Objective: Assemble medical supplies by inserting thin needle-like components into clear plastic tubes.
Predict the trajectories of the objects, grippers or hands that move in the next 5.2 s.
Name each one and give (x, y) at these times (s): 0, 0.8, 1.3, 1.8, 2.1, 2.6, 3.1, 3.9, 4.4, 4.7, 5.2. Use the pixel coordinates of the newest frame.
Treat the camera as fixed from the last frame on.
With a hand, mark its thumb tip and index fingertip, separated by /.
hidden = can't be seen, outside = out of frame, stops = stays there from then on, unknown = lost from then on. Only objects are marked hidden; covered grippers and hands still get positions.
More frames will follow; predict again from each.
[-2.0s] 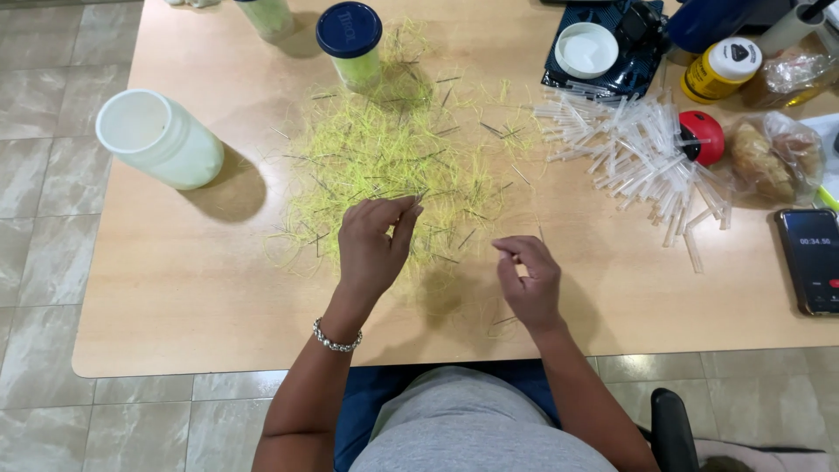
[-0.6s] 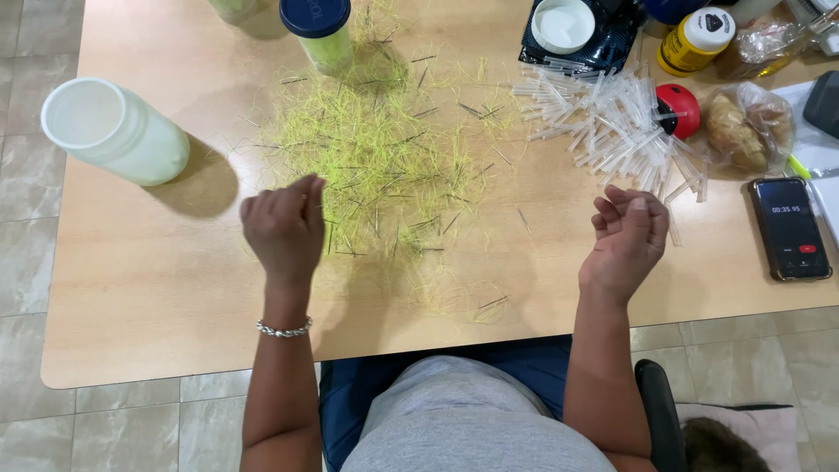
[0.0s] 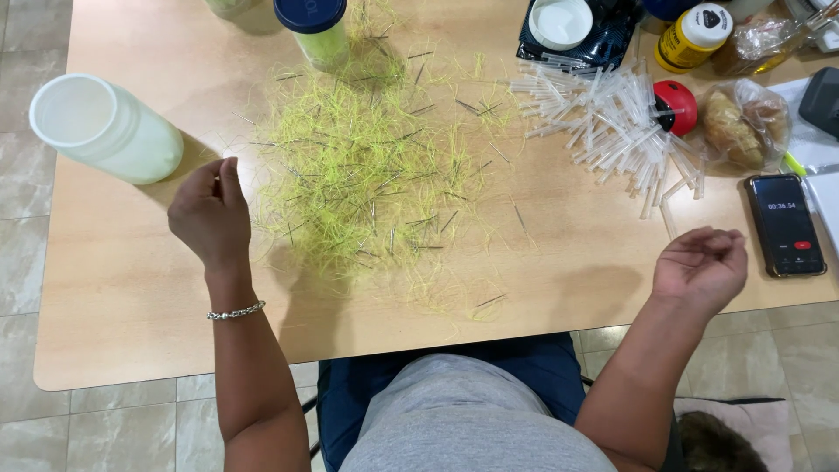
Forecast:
needle with yellow-green thread: (236, 160) (686, 237) (633, 245) (586, 251) (472, 282) (322, 194) (390, 200) (532, 261) (535, 268) (513, 263) (515, 232)
tangled pile of yellow-green threaded needles: (357, 168) (357, 168) (322, 150) (356, 173) stops
left hand: (228, 159)/(232, 165) (519, 296)/(524, 245) (433, 206)/(413, 165) (528, 335)/(525, 235) (473, 283)/(472, 273) (314, 196)/(320, 197) (384, 204)/(384, 196) (518, 263)/(526, 260) (526, 271)/(540, 264) (519, 253)/(536, 234) (515, 236)/(521, 201)
right hand: (737, 229)/(735, 233) (683, 246)/(672, 243) outside (594, 262)/(582, 263) (691, 270)/(681, 264) outside (655, 245)/(640, 253) (551, 257)/(551, 260) (566, 253)/(565, 253) (555, 247)/(552, 244) (532, 263)/(526, 265)

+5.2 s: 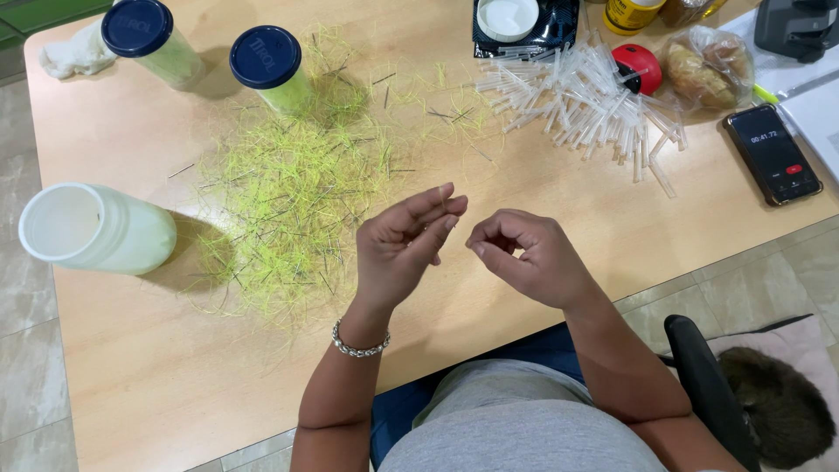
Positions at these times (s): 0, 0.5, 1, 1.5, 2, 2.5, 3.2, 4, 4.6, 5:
needle with yellow-green thread: (454, 220) (421, 194) (400, 193) (467, 259) (474, 250) (476, 221) (451, 230) (483, 260) (470, 242) (476, 215)
left hand: (454, 224)/(451, 190) (405, 189)/(426, 170) (397, 192)/(399, 168) (470, 257)/(480, 232) (473, 259)/(485, 231) (470, 228)/(482, 200) (453, 228)/(457, 200) (483, 270)/(495, 241) (472, 247)/(473, 207) (463, 220)/(487, 203)
right hand: (478, 245)/(473, 249) (613, 233)/(621, 245) (818, 225)/(829, 213) (497, 218)/(484, 211) (483, 230)/(479, 224) (496, 254)/(486, 261) (708, 241)/(693, 151) (503, 242)/(496, 214) (490, 239)/(484, 238) (511, 233)/(502, 235)

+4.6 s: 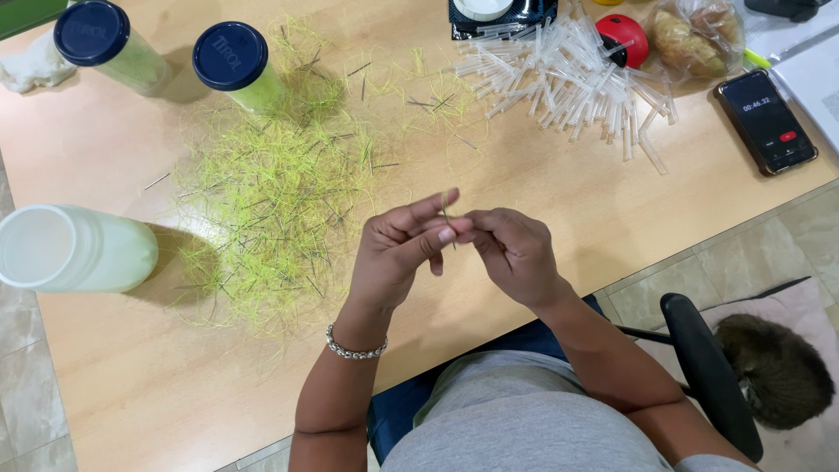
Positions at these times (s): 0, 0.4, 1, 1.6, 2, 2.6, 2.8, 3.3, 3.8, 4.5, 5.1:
needle with yellow-green thread: (451, 229) (455, 201) (447, 227) (469, 252) (456, 224) (440, 194) (448, 220) (464, 240) (469, 248) (471, 212) (464, 226)
left hand: (453, 235)/(452, 193) (442, 208)/(464, 189) (449, 230)/(453, 199) (468, 263)/(483, 235) (457, 237)/(457, 199) (434, 208)/(444, 184) (452, 228)/(453, 198) (465, 251)/(473, 225) (468, 264)/(479, 236) (452, 220)/(479, 204) (464, 238)/(468, 212)
right hand: (471, 226)/(464, 224) (492, 217)/(483, 220) (568, 216)/(549, 204) (484, 211)/(469, 200) (468, 234)/(450, 232) (590, 197)/(564, 198) (570, 208)/(562, 177) (487, 231)/(475, 209) (483, 226)/(475, 222) (492, 229)/(478, 241) (486, 209)/(476, 204)

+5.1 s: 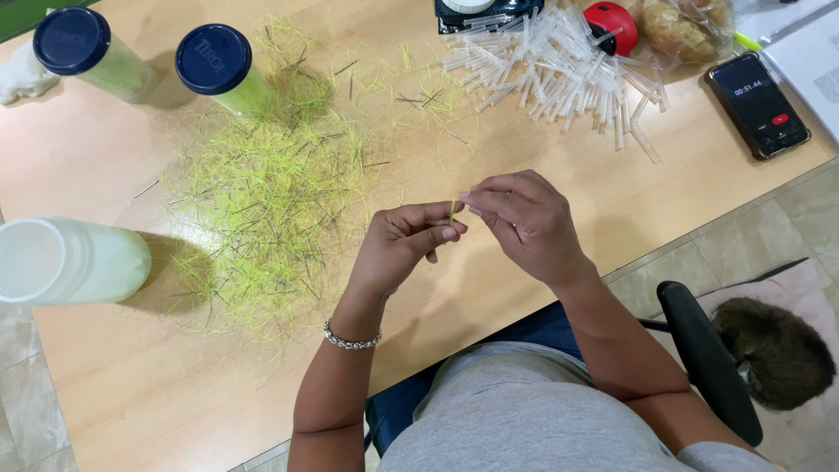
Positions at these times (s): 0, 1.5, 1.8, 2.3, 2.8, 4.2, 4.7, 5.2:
needle with yellow-green thread: (454, 220) (457, 231) (452, 240) (466, 214) (459, 216) (463, 231) (457, 226) (473, 221)
left hand: (454, 233)/(457, 206) (450, 241)/(439, 219) (453, 247)/(446, 223) (457, 235)/(459, 216) (450, 221)/(449, 218) (449, 222)/(450, 228) (455, 228)/(458, 230) (472, 225)/(470, 223)
right hand: (473, 202)/(463, 197) (456, 236)/(450, 200) (462, 242)/(453, 241) (474, 212)/(471, 215) (471, 211)/(469, 214) (444, 238)/(438, 202) (463, 239)/(453, 215) (478, 219)/(474, 217)

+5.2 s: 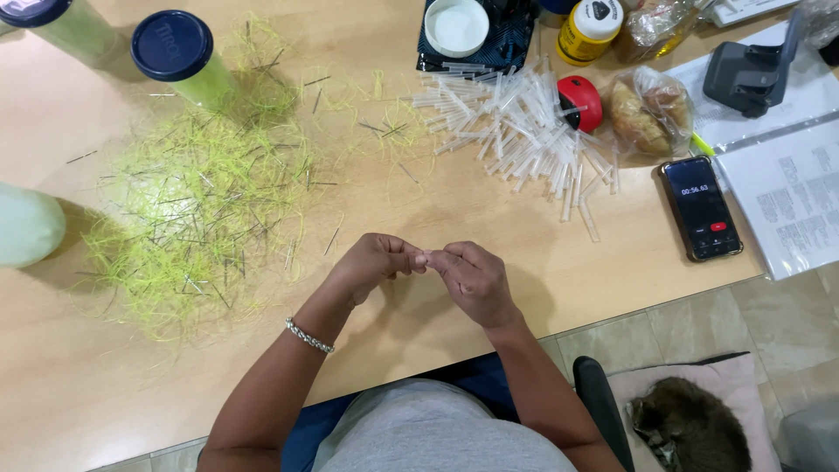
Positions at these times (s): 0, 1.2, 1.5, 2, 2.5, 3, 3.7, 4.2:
needle with yellow-green thread: (426, 258) (471, 217) (479, 209) (357, 225) (338, 229) (337, 232) (338, 233) (346, 249)
clear plastic tube: hidden (441, 148) (408, 189) (314, 219) (312, 230) (319, 232) (320, 234) (341, 251)
left hand: (424, 262)/(425, 259) (434, 167)/(431, 162) (406, 194)/(403, 189) (322, 221)/(322, 211) (321, 232)/(321, 220) (333, 235)/(331, 222) (338, 237)/(337, 226) (336, 249)/(345, 241)
right hand: (431, 258)/(427, 256) (475, 215)/(474, 213) (484, 209)/(483, 207) (362, 222)/(364, 219) (347, 221)/(347, 223) (345, 225)/(346, 226) (341, 236)/(338, 228) (348, 248)/(341, 231)

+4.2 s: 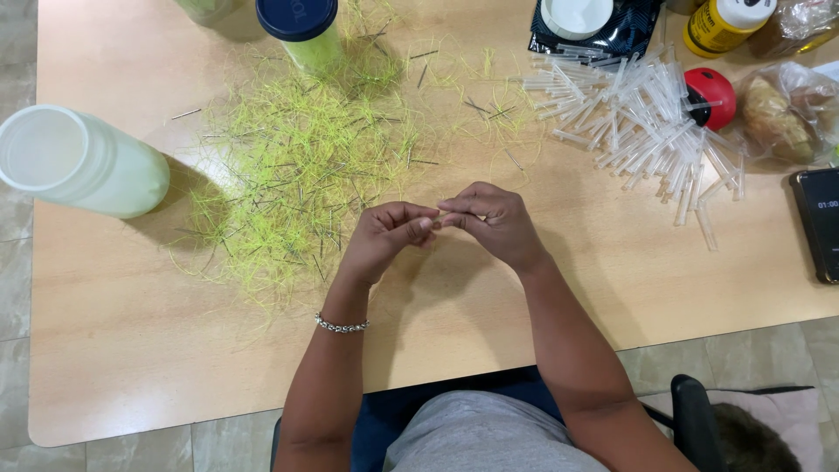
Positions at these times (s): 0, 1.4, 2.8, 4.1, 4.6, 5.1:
needle with yellow-green thread: (438, 219) (433, 211) (424, 224) (434, 247) stops
clear plastic tube: (433, 220) (428, 214) (420, 226) (434, 247) stops
needle with yellow-green thread: hidden hidden hidden hidden (430, 186) (408, 173)
left hand: (427, 218)/(434, 212) (432, 214)/(432, 215) (428, 220)/(431, 203) (377, 195)/(370, 162) (426, 186)/(429, 183) (400, 169)/(405, 169)
right hand: (442, 217)/(437, 201) (439, 214)/(437, 204) (436, 214)/(437, 210) (445, 201)/(441, 195) (432, 204)/(432, 190) (517, 185)/(511, 192)

